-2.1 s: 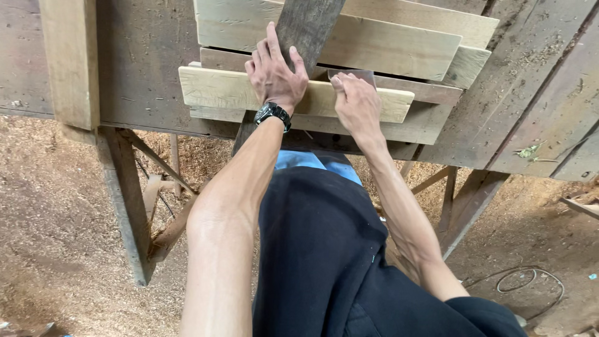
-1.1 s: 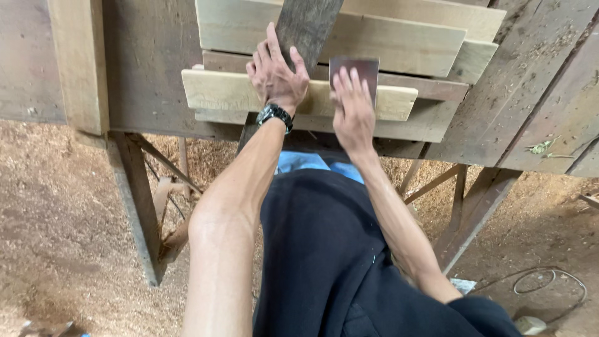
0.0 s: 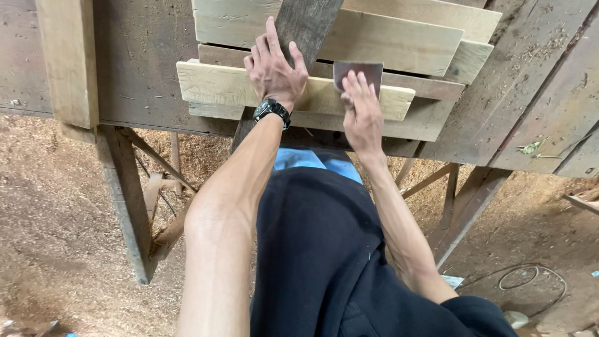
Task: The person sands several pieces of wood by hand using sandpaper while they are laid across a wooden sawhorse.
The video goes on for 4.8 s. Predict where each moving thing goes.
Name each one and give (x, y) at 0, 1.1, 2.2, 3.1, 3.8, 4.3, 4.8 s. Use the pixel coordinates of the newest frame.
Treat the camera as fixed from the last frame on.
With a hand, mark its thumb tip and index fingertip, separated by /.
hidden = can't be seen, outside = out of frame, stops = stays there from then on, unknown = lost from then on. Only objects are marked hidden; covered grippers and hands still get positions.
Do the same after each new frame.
dark sandpaper piece: (358, 77) (365, 66) (365, 78) (366, 72) (361, 66) (355, 74) (338, 72)
right hand: (346, 95)/(343, 76) (348, 79)/(347, 65) (352, 99)/(355, 82) (347, 73)/(348, 78) (343, 66)/(346, 72) (341, 74)/(342, 72) (340, 73)/(345, 82)

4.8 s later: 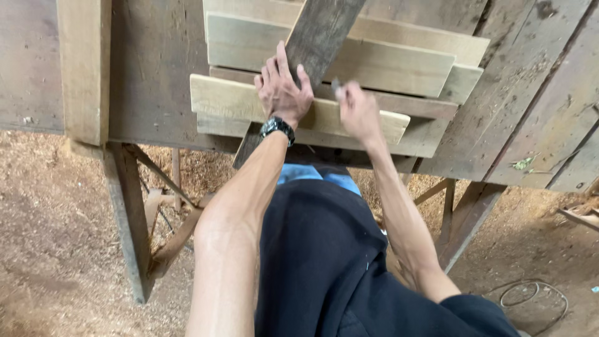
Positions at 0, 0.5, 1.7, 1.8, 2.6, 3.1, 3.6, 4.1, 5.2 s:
right hand: (341, 89)/(344, 98) (345, 79)/(346, 87) (349, 91)/(351, 99) (343, 76)/(345, 84) (347, 87)/(350, 94) (344, 84)/(347, 93) (344, 92)/(347, 99) (338, 85)/(343, 91) (338, 89)/(344, 94)

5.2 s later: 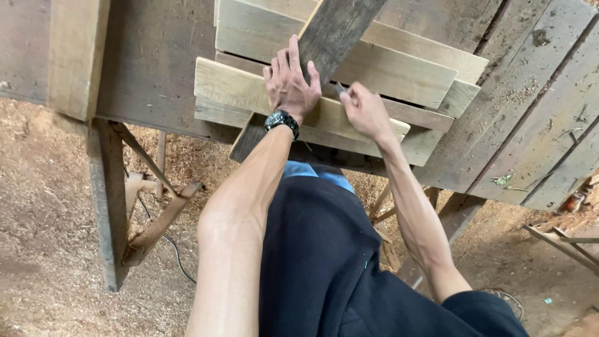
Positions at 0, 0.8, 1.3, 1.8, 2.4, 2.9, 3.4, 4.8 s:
dark sandpaper piece: (341, 91) (355, 100) (354, 101) (357, 97) (353, 92) (355, 105) (363, 102) (346, 105)
right hand: (343, 95)/(349, 100) (357, 100)/(357, 107) (348, 86)/(352, 96) (358, 97)/(360, 106) (358, 95)/(364, 104) (351, 91)/(359, 98) (349, 102)/(353, 112) (345, 81)/(351, 92)

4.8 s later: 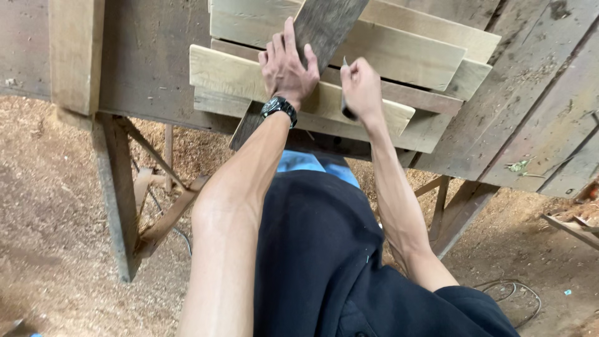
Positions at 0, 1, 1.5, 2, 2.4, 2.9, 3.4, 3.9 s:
left hand: (304, 49)/(283, 19) (309, 42)/(288, 10) (313, 43)/(290, 10) (311, 45)/(289, 14) (313, 44)/(292, 12) stops
right hand: (344, 67)/(351, 78) (343, 59)/(350, 71) (347, 68)/(353, 79) (343, 73)/(351, 84) (343, 76)/(354, 85) (350, 56)/(355, 67) (352, 58)/(356, 71) (347, 79)/(353, 90)

